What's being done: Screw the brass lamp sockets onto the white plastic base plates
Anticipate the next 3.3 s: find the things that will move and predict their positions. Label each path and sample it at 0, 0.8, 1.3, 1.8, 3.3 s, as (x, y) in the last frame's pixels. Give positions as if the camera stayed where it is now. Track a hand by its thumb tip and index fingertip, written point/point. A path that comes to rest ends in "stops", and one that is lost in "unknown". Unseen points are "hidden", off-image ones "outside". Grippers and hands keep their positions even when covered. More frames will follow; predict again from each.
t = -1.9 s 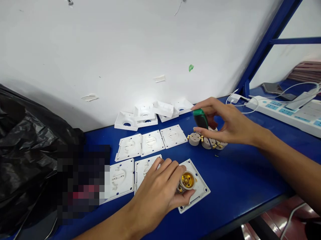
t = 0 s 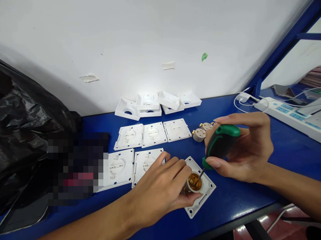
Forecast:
green and black screwdriver: (218, 147) (222, 148) (219, 147) (216, 150) (217, 156)
right hand: (202, 158)/(223, 123) (206, 160)/(232, 122) (203, 161)/(227, 126) (201, 167)/(223, 128) (208, 176)/(220, 134)

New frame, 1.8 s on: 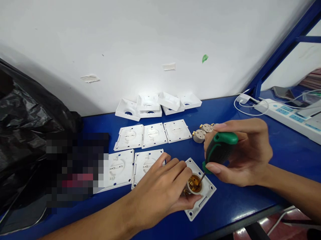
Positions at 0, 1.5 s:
left hand: (201, 193)/(193, 182) (205, 200)/(195, 181)
right hand: (201, 169)/(223, 130) (208, 177)/(221, 136)

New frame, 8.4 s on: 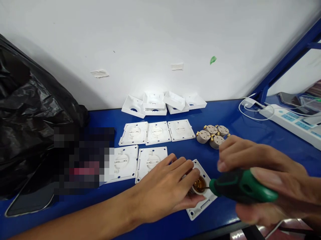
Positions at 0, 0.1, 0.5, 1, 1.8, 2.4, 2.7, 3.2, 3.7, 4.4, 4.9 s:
green and black screwdriver: (236, 186) (228, 178) (228, 172) (240, 187) (233, 179) (220, 111) (207, 128) (217, 131) (223, 118) (238, 101) (236, 101)
brass lamp socket: (199, 185) (199, 185) (199, 185) (198, 185) (198, 186) (193, 177) (160, 126) (178, 125) (181, 127) stops
white plastic base plate: (198, 191) (198, 191) (198, 191) (198, 191) (198, 191) (203, 187) (165, 133) (179, 130) (183, 130) stops
left hand: (209, 199)/(197, 181) (207, 199)/(197, 182) (207, 198)/(198, 182) (207, 199)/(197, 180) (206, 199)/(196, 181) (205, 186)/(196, 172) (166, 128)/(158, 126) (184, 126)/(180, 116) (188, 128)/(183, 118) (243, 176)/(234, 163) (238, 154)/(241, 155)
right hand: (231, 220)/(220, 181) (227, 203)/(210, 170) (223, 190)/(227, 159) (231, 202)/(226, 176) (235, 202)/(228, 180) (223, 107)/(236, 93) (207, 118)/(202, 107) (218, 114)/(211, 104) (225, 103)/(221, 92) (245, 82)/(244, 77) (245, 82)/(245, 77)

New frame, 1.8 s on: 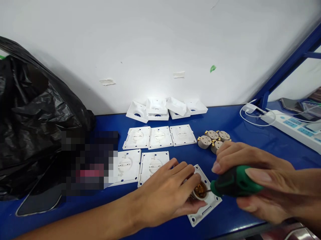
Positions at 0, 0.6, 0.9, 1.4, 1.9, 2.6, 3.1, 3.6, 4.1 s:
green and black screwdriver: (232, 183) (219, 117) (207, 133) (217, 136) (224, 123) (238, 107) (236, 107) (240, 106) (259, 114)
brass lamp socket: (200, 191) (194, 180) (162, 130) (180, 130) (183, 131) stops
white plastic base plate: (199, 196) (203, 191) (167, 138) (181, 134) (184, 134) stops
brass lamp socket: hidden hidden hidden hidden hidden (248, 155) (245, 155) (243, 155) (199, 161)
left hand: (207, 204)/(198, 185) (206, 190)/(197, 176) (169, 133)/(161, 131) (186, 131)/(182, 121) (189, 132)/(185, 123) (245, 181)/(235, 168) (240, 159)/(243, 160) (233, 162)/(248, 156) (204, 167)/(199, 150)
right hand: (234, 205)/(226, 184) (222, 113)/(234, 101) (207, 124)/(202, 113) (218, 120)/(211, 110) (225, 109)/(221, 98) (244, 88)/(244, 83) (244, 89)/(244, 83) (250, 87)/(251, 80) (263, 99)/(272, 94)

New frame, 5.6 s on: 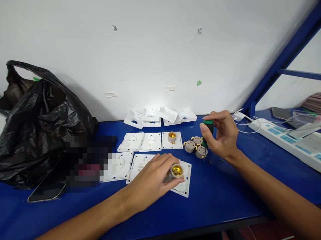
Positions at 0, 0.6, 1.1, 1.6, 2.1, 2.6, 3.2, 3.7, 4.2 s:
green and black screwdriver: (207, 137) (193, 139) (209, 133) (203, 131) (205, 132) (195, 146) stops
right hand: (200, 126)/(205, 123) (186, 139)/(191, 126) (202, 123)/(205, 118) (195, 131)/(197, 125) (206, 118)/(213, 114) (193, 141)/(202, 129) (190, 142)/(198, 130) stops

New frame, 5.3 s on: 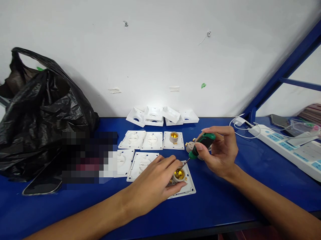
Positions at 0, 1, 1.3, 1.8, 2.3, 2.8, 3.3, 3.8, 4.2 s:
right hand: (194, 145)/(204, 133) (194, 147)/(204, 134) (194, 147)/(203, 133) (194, 147)/(201, 134) (194, 147)/(200, 135) (195, 147)/(199, 137) (194, 147)/(195, 139) (193, 151)/(194, 144) (193, 151)/(195, 144)

